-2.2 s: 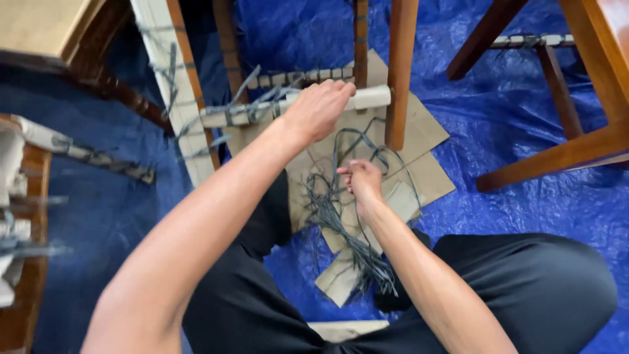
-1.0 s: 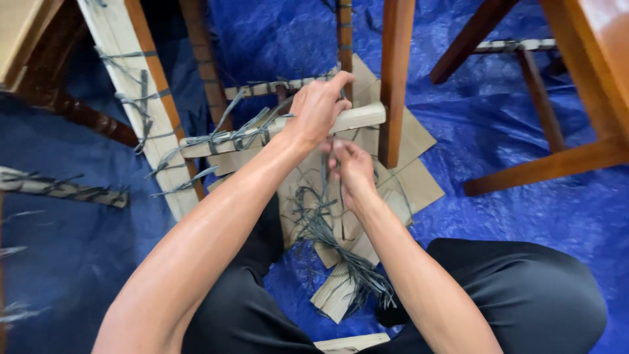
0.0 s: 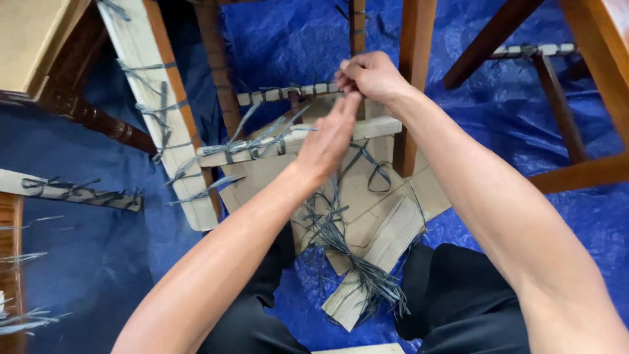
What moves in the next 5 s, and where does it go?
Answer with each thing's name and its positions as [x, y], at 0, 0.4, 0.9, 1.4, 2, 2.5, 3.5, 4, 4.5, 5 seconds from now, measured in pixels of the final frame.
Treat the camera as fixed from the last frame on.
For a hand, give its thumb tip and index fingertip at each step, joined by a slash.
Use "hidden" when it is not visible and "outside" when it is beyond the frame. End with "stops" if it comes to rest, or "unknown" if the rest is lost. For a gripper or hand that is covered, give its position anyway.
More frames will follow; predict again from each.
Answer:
gray plastic string: [346, 98] [343, 145] [341, 142] [343, 131] [343, 118] [342, 117] [342, 126] stops
left hand: [337, 126]/[356, 95] [329, 115]/[331, 87] [333, 105]/[330, 87] [342, 104]/[344, 78] [344, 106]/[341, 106] [338, 100]/[334, 95] [353, 104]/[350, 103] [336, 120]/[346, 106] [348, 103]/[337, 95] [343, 91]/[327, 75]
right hand: [342, 62]/[338, 78] [355, 154]/[356, 159] [339, 154]/[334, 159] [352, 160]/[355, 159] [351, 91]/[349, 99] [350, 120]/[352, 119] [342, 126]/[337, 130] [351, 126]/[351, 124] [354, 126]/[353, 118] [347, 147]/[358, 138]

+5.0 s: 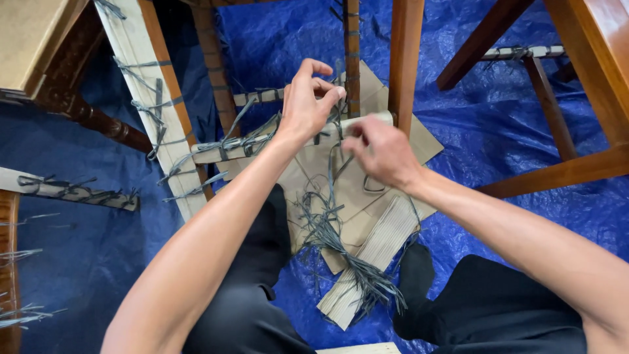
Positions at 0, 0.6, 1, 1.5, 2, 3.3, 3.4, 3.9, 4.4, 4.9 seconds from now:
bundle of gray plastic strings: [350, 260] [350, 260] [350, 260] [350, 260] [350, 260] [350, 260] [350, 260] [350, 260] [350, 260] [343, 247]
left hand: [339, 89]/[325, 73] [349, 150]/[332, 152] [335, 139]/[331, 147] [337, 102]/[326, 112] [340, 128]/[331, 126] [336, 120]/[337, 115] [338, 120]/[337, 117] [335, 136]/[326, 127] [338, 117]/[334, 100] [344, 121]/[347, 98]
right hand: [343, 144]/[353, 135] [342, 116]/[348, 116] [343, 109]/[351, 111] [344, 124]/[339, 124] [341, 116]/[345, 126] [352, 122]/[351, 114] [353, 121]/[351, 114] [359, 112]/[361, 108] [340, 208]/[341, 190] [339, 248]/[346, 237]

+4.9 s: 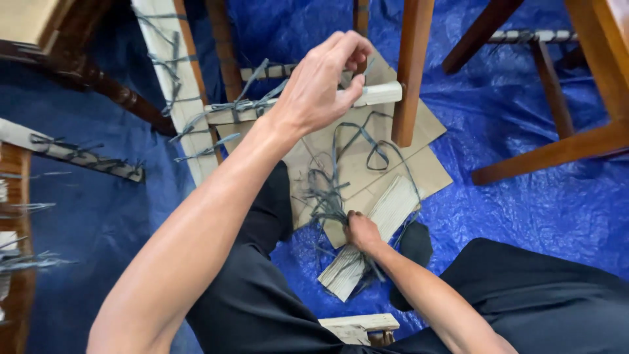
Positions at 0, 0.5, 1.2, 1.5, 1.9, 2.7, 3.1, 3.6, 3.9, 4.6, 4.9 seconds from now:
bundle of gray plastic strings: [349, 224] [381, 198] [384, 140] [385, 144] [387, 151] [385, 157] [377, 225] [376, 231] stops
gray plastic string: hidden hidden hidden hidden hidden [349, 90] [318, 47] [375, 99] [369, 122] [359, 110] [362, 70]
left hand: [364, 77]/[368, 52] [339, 113]/[339, 92] [342, 53]/[342, 48] [332, 68]/[335, 63] [375, 98]/[359, 96] [356, 69]/[361, 78] [294, 2]/[311, 16] [386, 68]/[382, 75] [369, 83]/[368, 77] [365, 81]/[356, 84] [372, 70]/[365, 72]
right hand: [344, 226]/[352, 216] [353, 194]/[358, 194] [367, 142]/[375, 149] [357, 132]/[361, 149] [355, 136]/[363, 151] [363, 151]/[370, 162] [360, 211]/[366, 202] [384, 111]/[365, 117] [371, 155]/[362, 160] [361, 101]/[355, 101] [366, 108]/[355, 114]

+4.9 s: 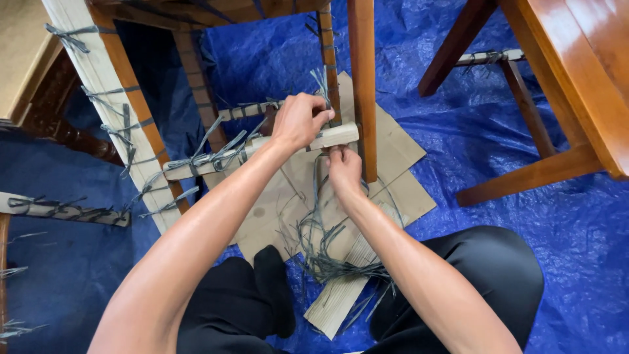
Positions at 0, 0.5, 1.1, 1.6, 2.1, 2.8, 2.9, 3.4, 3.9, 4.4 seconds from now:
gray plastic string: [324, 113] [332, 122] [330, 127] [333, 118] [333, 133] stops
left hand: [332, 115]/[326, 117] [333, 123]/[325, 121] [325, 139]/[321, 136] [321, 131]/[327, 120] [331, 115]/[322, 108] [330, 103]/[322, 98] [328, 101]/[321, 96] [326, 95]/[329, 93] [331, 140]/[336, 131] [333, 123]/[327, 119]
right hand: [333, 147]/[323, 153] [339, 139]/[333, 153] [334, 102]/[337, 119] [336, 71]/[331, 91] [336, 164]/[333, 161] [330, 146]/[323, 157] [335, 145]/[329, 157] [329, 153]/[331, 168] [341, 126]/[344, 138] [352, 114]/[344, 115]

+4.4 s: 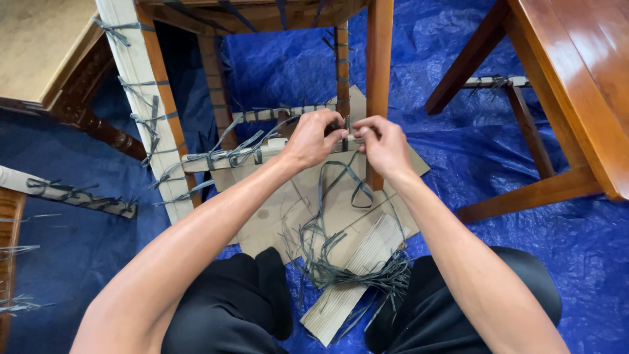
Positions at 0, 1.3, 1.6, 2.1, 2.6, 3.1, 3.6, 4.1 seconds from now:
left hand: [345, 133]/[340, 129] [349, 102]/[352, 97] [337, 138]/[346, 127] [346, 123]/[340, 118] [349, 125]/[347, 120] [338, 133]/[345, 128] [339, 131]/[343, 121] [340, 133]/[337, 126]
right hand: [363, 125]/[356, 126] [345, 132]/[339, 139] [342, 139]/[340, 139] [348, 136]/[349, 129] [353, 137]/[352, 128] [351, 138]/[353, 130] [351, 140]/[351, 129] [350, 134]/[354, 129]

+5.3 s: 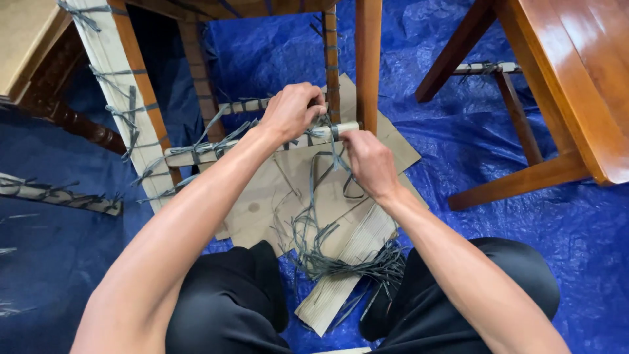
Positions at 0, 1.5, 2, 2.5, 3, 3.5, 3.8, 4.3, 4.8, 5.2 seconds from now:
left hand: [322, 111]/[317, 108] [335, 129]/[328, 123] [329, 126]/[331, 109] [330, 131]/[326, 126] [331, 125]/[338, 110] [331, 126]/[329, 106] [327, 116]/[327, 107] [334, 126]/[335, 125] [336, 126]/[332, 122] [332, 125]/[330, 123]
right hand: [350, 145]/[344, 137] [336, 120]/[335, 123] [335, 121]/[333, 130] [335, 119]/[337, 130] [338, 127]/[339, 129] [340, 127]/[341, 117] [341, 127]/[344, 118] [341, 128]/[345, 122] [342, 131]/[346, 127] [340, 139]/[345, 134]

